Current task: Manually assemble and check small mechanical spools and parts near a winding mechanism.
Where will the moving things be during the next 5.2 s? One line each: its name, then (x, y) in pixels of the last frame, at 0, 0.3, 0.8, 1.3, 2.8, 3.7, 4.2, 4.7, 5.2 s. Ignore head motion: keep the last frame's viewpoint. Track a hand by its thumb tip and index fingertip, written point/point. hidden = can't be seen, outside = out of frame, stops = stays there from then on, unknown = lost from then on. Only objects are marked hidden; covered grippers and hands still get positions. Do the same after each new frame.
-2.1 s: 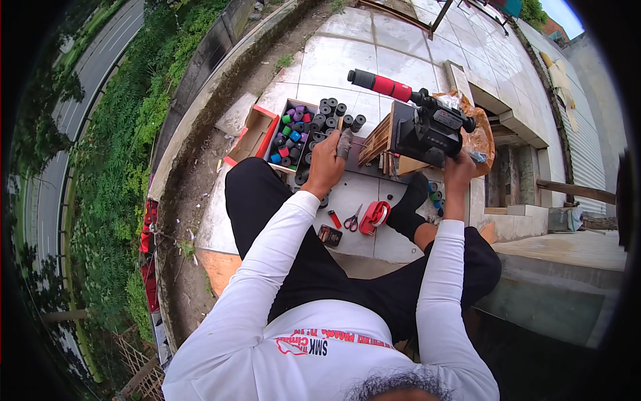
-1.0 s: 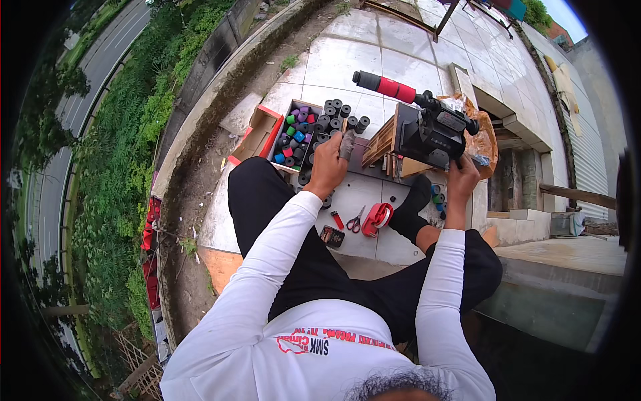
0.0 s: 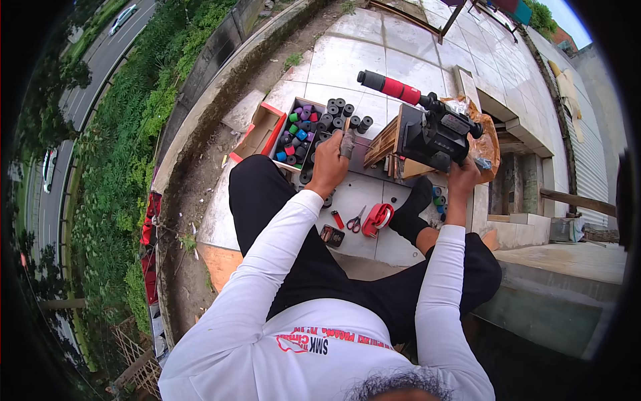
black winder crank handle: (460, 158) (474, 162) (477, 142) (470, 163) (472, 139) (477, 133) (460, 165) (476, 135) (460, 164)
right hand: (454, 156)/(456, 145) (473, 159)/(477, 145) (466, 136)/(467, 126) (472, 161)/(476, 148) (472, 132)/(473, 119) (477, 127)/(480, 112) (457, 160)/(461, 149) (480, 131)/(483, 115) (456, 159)/(459, 148)

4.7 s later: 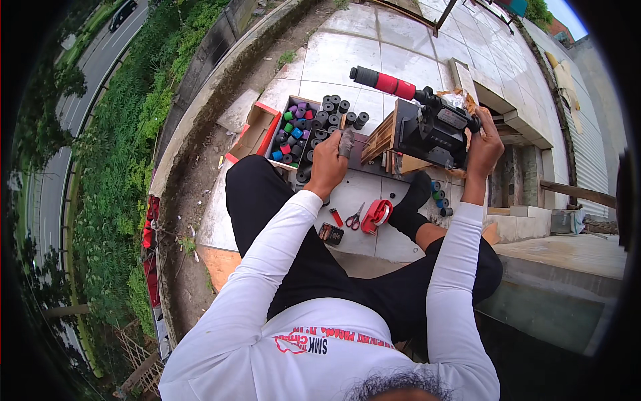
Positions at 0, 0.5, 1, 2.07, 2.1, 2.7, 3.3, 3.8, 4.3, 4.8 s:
black winder crank handle: (474, 128) (458, 158) (474, 128) (470, 129) (470, 133) (466, 159) (469, 138) (466, 159) (471, 130) (465, 158)
right hand: (477, 125)/(480, 108) (453, 153)/(456, 142) (476, 124)/(479, 107) (471, 123)/(473, 109) (468, 125)/(470, 112) (465, 157)/(470, 144) (464, 125)/(466, 114) (463, 158)/(467, 145) (469, 124)/(470, 111) (464, 157)/(468, 144)

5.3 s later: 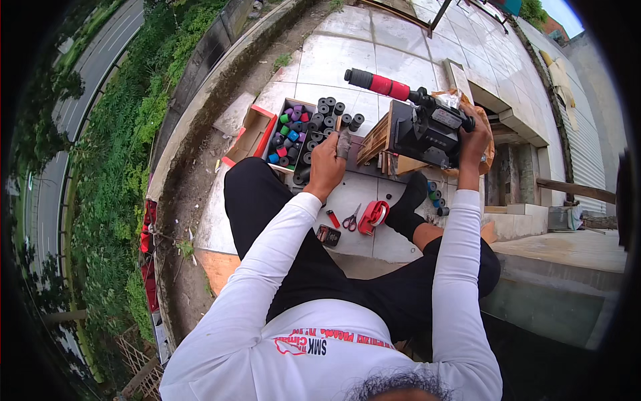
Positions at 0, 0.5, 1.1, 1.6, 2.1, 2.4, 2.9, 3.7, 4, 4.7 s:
black winder crank handle: (465, 128) (456, 161) (469, 128) (457, 161) (470, 128) (457, 147) (467, 157) (455, 160) (470, 146) (455, 158)
right hand: (464, 120)/(466, 106) (451, 158)/(454, 146) (464, 122)/(466, 105) (454, 158)/(456, 146) (472, 125)/(473, 107) (452, 134)/(455, 122) (468, 155)/(472, 140) (452, 156)/(455, 145) (473, 145)/(477, 131) (450, 153)/(452, 141)

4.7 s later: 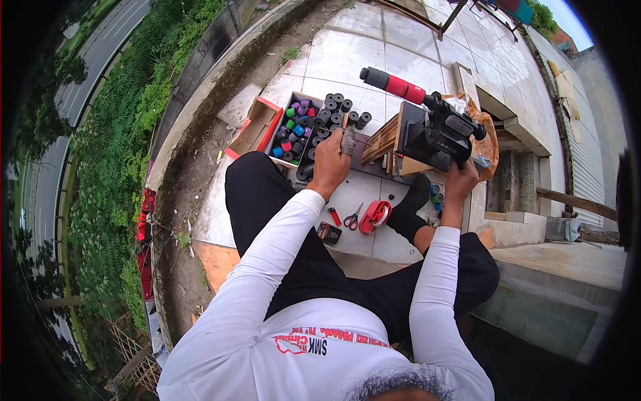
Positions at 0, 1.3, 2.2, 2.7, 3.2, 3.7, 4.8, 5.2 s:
black winder crank handle: (460, 162) (471, 162) (460, 164) (477, 132) (457, 162) (479, 135) (477, 132) (459, 155)
right hand: (455, 157)/(458, 146) (471, 160)/(477, 146) (459, 163)/(462, 151) (477, 130)/(480, 112) (452, 158)/(455, 146) (482, 133)/(485, 118) (478, 129)/(481, 113) (452, 151)/(456, 139)

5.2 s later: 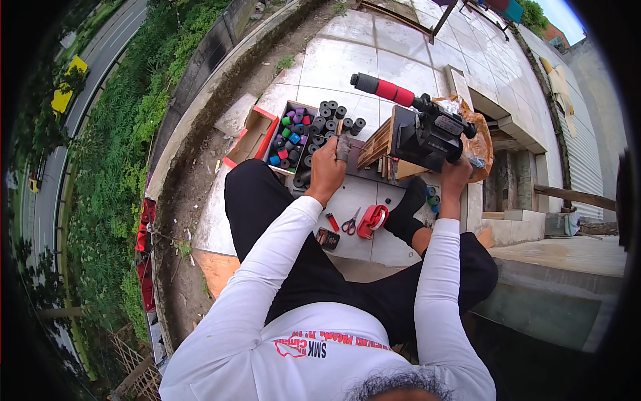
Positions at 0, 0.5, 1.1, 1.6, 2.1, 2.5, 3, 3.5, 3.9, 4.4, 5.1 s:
black winder crank handle: (453, 156) (472, 145) (451, 159) (472, 140) (453, 157) (463, 163) stops
left hand: (344, 145)/(341, 147) (341, 142)/(337, 148) (339, 140)/(334, 147) (341, 144)/(336, 149) (343, 143)/(337, 148) (348, 140)/(344, 145) (348, 144)/(345, 146) (330, 159)/(328, 152) (242, 141)/(261, 110) (351, 76)/(356, 73) (350, 77)/(351, 95)
right hand: (446, 152)/(449, 140) (473, 141)/(477, 126) (447, 156)/(450, 147) (474, 139)/(478, 123) (446, 153)/(449, 145) (463, 162)/(467, 148) (438, 178)/(438, 157) (345, 111)/(339, 100) (344, 121)/(339, 110) (347, 126)/(343, 113) (354, 141)/(355, 134)

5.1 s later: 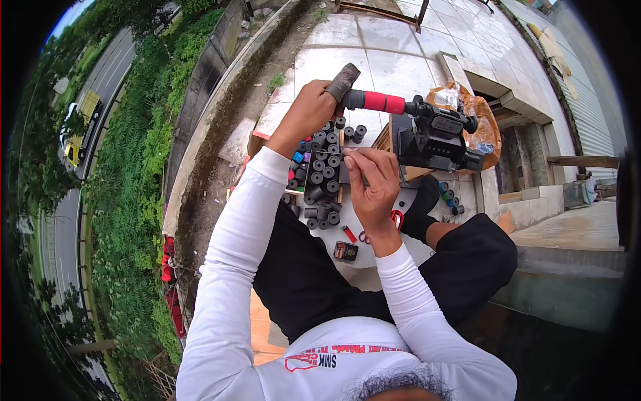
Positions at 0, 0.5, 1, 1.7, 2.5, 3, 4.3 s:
left hand: (335, 92)/(340, 109) (347, 83)/(349, 97) (353, 92)/(350, 96) (347, 94)/(343, 99) (340, 76)/(350, 89) (349, 79)/(352, 97) (325, 69)/(347, 81)
right hand: (349, 159)/(349, 151) (330, 151)/(340, 152) (325, 145)/(332, 142) (331, 150)/(333, 145) (367, 146)/(370, 134) (349, 108)/(348, 99) (352, 128)/(351, 121)

